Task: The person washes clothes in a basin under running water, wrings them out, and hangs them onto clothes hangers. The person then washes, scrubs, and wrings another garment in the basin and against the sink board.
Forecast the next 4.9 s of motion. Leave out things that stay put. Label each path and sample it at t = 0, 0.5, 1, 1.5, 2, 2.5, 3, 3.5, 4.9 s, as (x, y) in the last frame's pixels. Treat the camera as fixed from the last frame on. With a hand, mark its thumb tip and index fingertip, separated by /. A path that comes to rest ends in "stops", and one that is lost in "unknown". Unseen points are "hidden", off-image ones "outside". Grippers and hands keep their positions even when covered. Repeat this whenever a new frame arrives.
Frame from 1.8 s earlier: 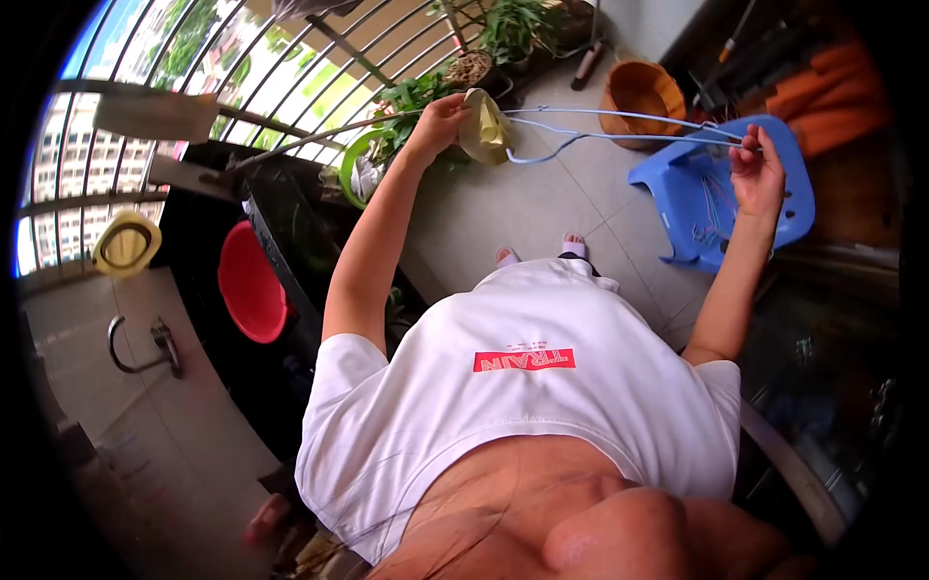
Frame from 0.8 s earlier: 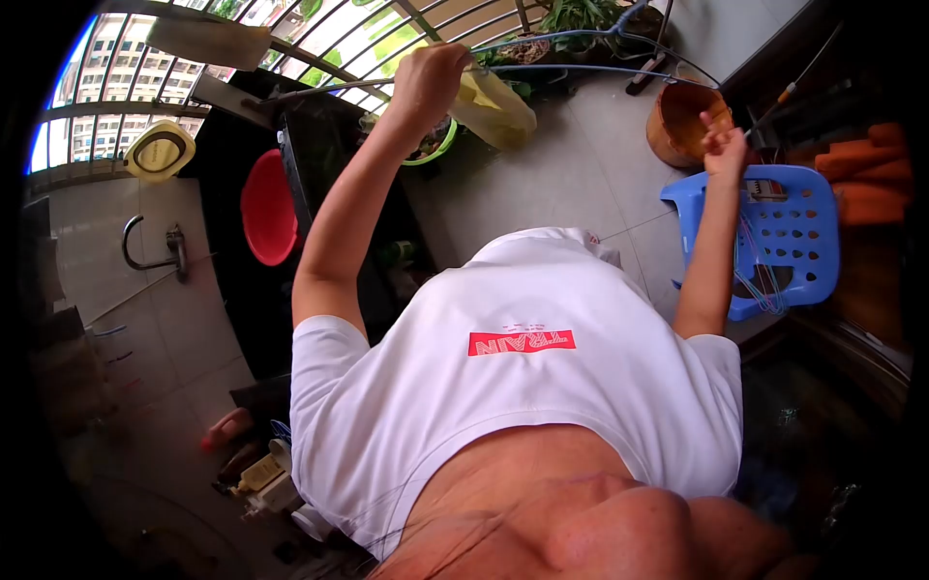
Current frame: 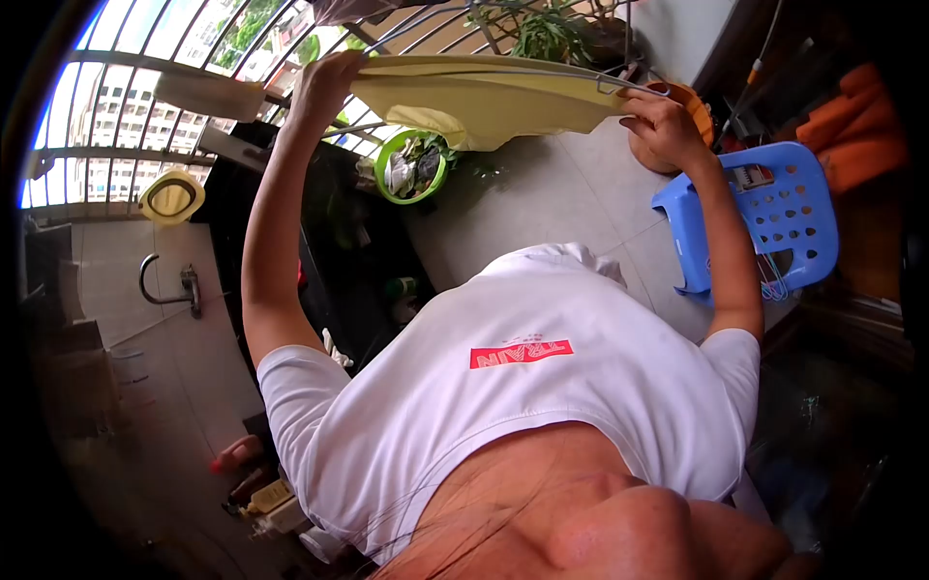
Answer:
pale yellow underwear: (486, 99) (507, 99) (467, 114) outside (332, 12) stops
light blue wire hanger: (523, 70) (480, 53) (392, 73) outside outside hidden hidden hidden hidden
red plastic basin: (270, 246) (270, 246) (270, 246) (270, 246) (270, 246) (270, 246) (253, 265) (232, 263) (232, 263)
black garment: hidden hidden hidden hidden hidden hidden (305, 344) (278, 327) (246, 271)
left hand: (365, 61)/(363, 54) (370, 89)/(369, 84) (331, 143)/(329, 136) (312, 165)/(315, 161) (305, 197)/(308, 195) (295, 245)/(297, 246) (314, 337)/(299, 353) (279, 333)/(275, 339) (241, 285)/(246, 291)
right hand: (628, 121)/(626, 110) (638, 100)/(634, 86) (471, 35)/(473, 36) outside outside (280, 186)/(278, 189) (272, 264)/(273, 265) (271, 283)/(277, 281) (244, 259)/(248, 259)

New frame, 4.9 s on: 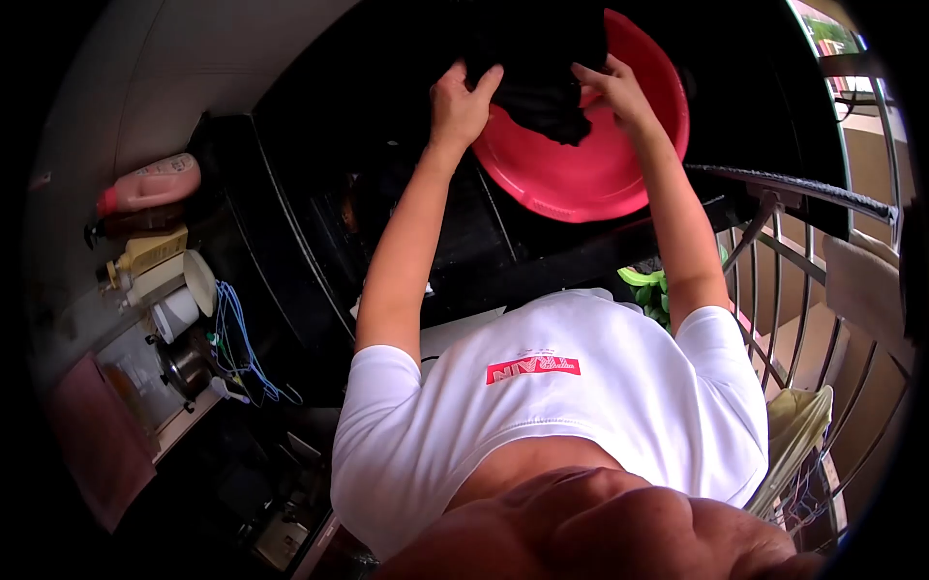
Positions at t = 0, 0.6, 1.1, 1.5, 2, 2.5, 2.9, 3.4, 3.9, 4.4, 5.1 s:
red plastic basin: (584, 145) (575, 111) stops
black garment: (540, 75) (576, 106) (568, 115) (569, 118) (565, 118) (564, 122) (577, 110) (563, 82) (573, 111) (585, 109) (589, 53)
left hand: (500, 75)/(485, 80) (518, 143)/(511, 145) (557, 109)/(538, 77) (562, 128)/(527, 96) (554, 146)/(523, 118) (548, 91)/(518, 74) (558, 68)/(528, 61) (542, 71)/(533, 65) (559, 84)/(540, 77) (575, 99)/(537, 78) (607, 105)/(589, 62)
right hand: (575, 64)/(571, 56) (652, 84)/(659, 61) (561, 97)/(570, 72) outside unknown

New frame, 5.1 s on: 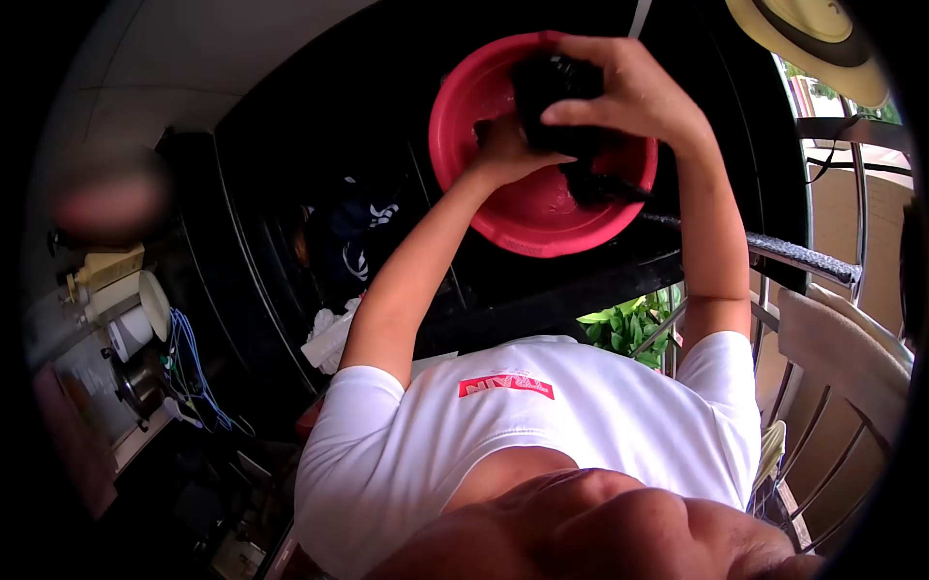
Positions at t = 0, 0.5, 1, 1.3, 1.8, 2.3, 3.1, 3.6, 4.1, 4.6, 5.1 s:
black garment: (559, 113) (522, 149) (533, 161) (535, 155) (530, 159) (534, 134) (531, 150) (528, 161) (534, 155) (545, 182) (547, 162)
left hand: (570, 165)/(557, 117) (484, 164)/(486, 154) (513, 143)/(517, 102) (512, 106)/(502, 94) (497, 105)/(500, 118) (498, 94)/(502, 90) (475, 83)/(505, 92) (491, 116)/(484, 117) (505, 92)/(506, 96) (536, 157)/(535, 163) (536, 169)/(519, 163)
right hand: (559, 108)/(554, 48) (592, 164)/(575, 122) (549, 138)/(547, 113) (545, 117)/(551, 99) (527, 96)/(535, 83) (484, 143)/(489, 130) (495, 131)/(508, 111) (540, 97)/(553, 96) (517, 125)/(525, 101) (533, 140)/(536, 118) (578, 127)/(573, 107)

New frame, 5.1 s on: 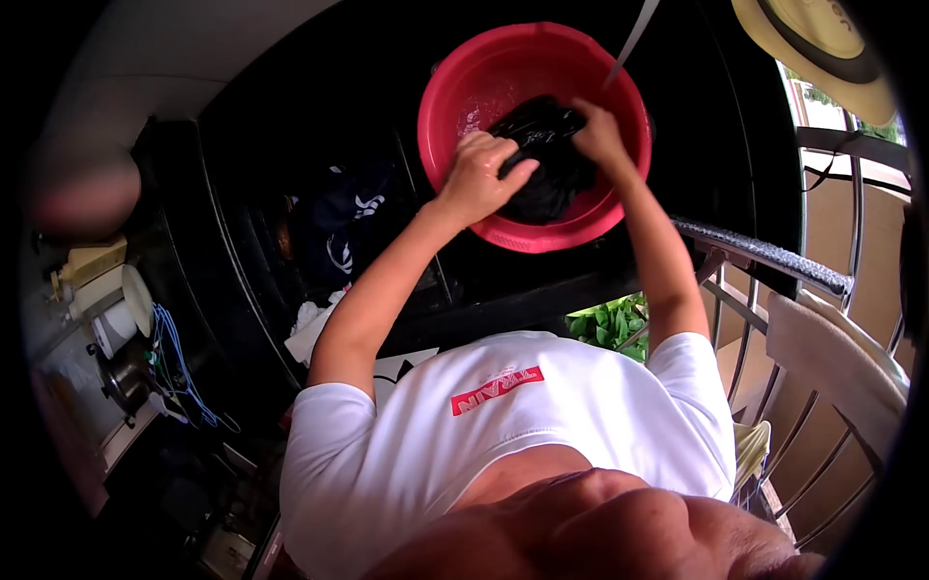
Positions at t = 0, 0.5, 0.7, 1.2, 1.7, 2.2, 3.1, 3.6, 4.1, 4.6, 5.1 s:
black garment: (540, 157) (528, 146) (515, 150) (524, 155) (520, 165) (522, 155) (537, 127) (526, 151) (524, 139) (538, 144) (522, 166)
left hand: (530, 165)/(512, 158) (518, 159)/(495, 138) (522, 139)/(500, 79) (510, 109)/(488, 97) (514, 151)/(490, 138) (508, 121)/(490, 118) (410, 98)/(406, 95) (522, 137)/(496, 103) (451, 81)/(450, 89) (453, 60)/(462, 73) (492, 247)/(483, 201)
right hand: (572, 122)/(568, 101) outside (519, 89)/(536, 54) (525, 99)/(539, 101) (538, 122)/(546, 122) (504, 107)/(507, 96) (643, 119)/(650, 106) (526, 140)/(545, 105) (554, 135)/(575, 120) (565, 99)/(586, 39) (537, 130)/(550, 93)

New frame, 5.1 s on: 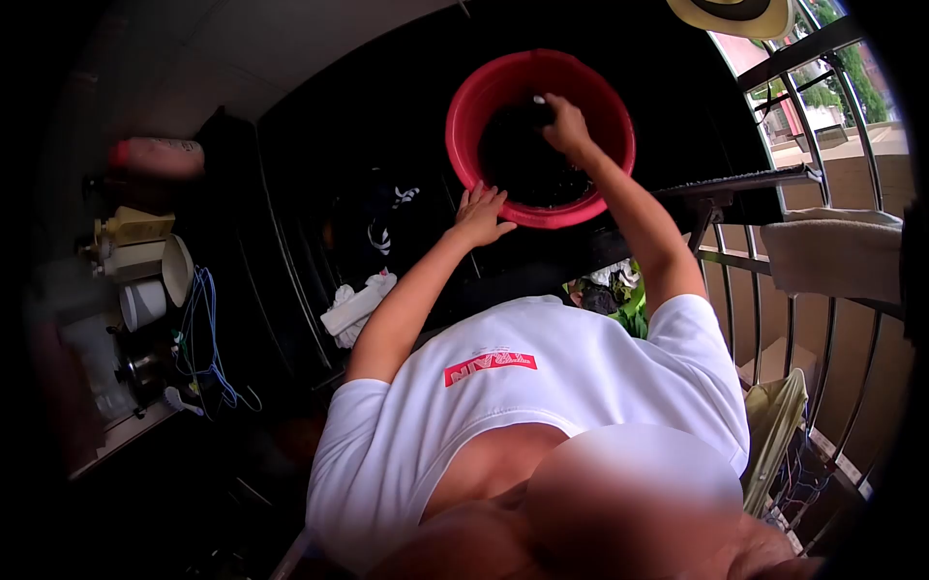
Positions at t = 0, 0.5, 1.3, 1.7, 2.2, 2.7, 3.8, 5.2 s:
black garment: (530, 152) (499, 166) (512, 142) (502, 75) (617, 105) (549, 124) (481, 182) (516, 95)
left hand: (512, 223)/(502, 187) (572, 89)/(529, 12) (495, 193)/(464, 151) (534, 117)/(481, 86) (566, 58)/(568, 48) (564, 94)/(564, 53) (465, 139)/(493, 130) (479, 112)/(510, 97)
right hand: (538, 122)/(544, 93) outside (518, 107)/(511, 81) outside (692, 75)/(704, 51) (540, 121)/(543, 45) (510, 260)/(501, 249) (509, 41)/(534, 32)

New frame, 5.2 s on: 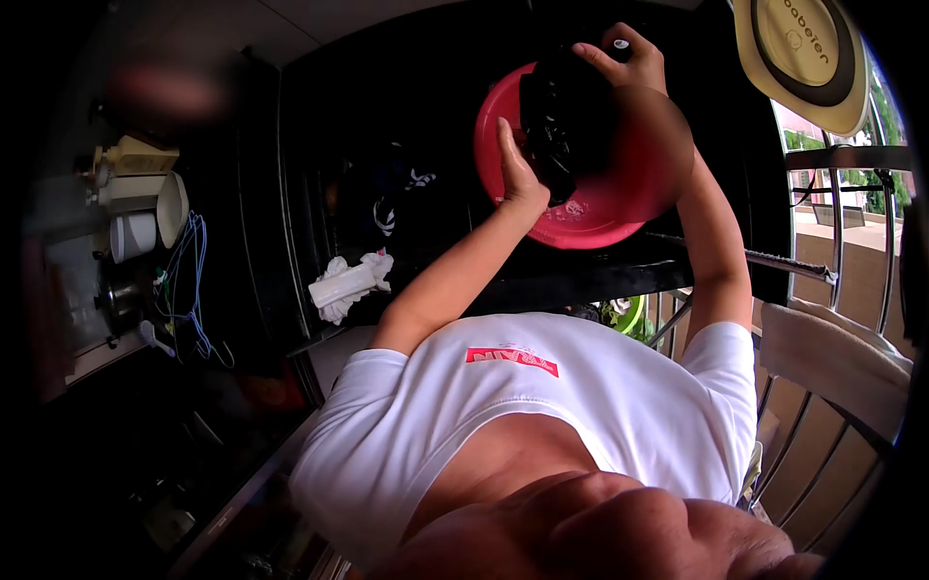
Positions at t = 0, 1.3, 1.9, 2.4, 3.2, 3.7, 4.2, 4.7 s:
black garment: (566, 116) (618, 141) (533, 170) (216, 277) (194, 287) stops
navy garment with white stripes: (389, 191) (389, 191) (389, 191) (389, 191) (502, 144) (561, 187) (574, 169) (435, 155)
left hand: (522, 122)/(557, 110) (650, 202)/(666, 173) (568, 214)/(564, 201) (163, 318)/(156, 323) (485, 175)/(462, 136) (554, 202)/(552, 149) (553, 143)/(559, 129) (426, 188)/(401, 175)
right hand: (574, 55)/(601, 51) (598, 102)/(588, 100) (533, 133)/(531, 132) (234, 207)/(239, 201) (501, 162)/(505, 129) (553, 174)/(570, 143) (566, 176)/(578, 138) (429, 121)/(414, 106)

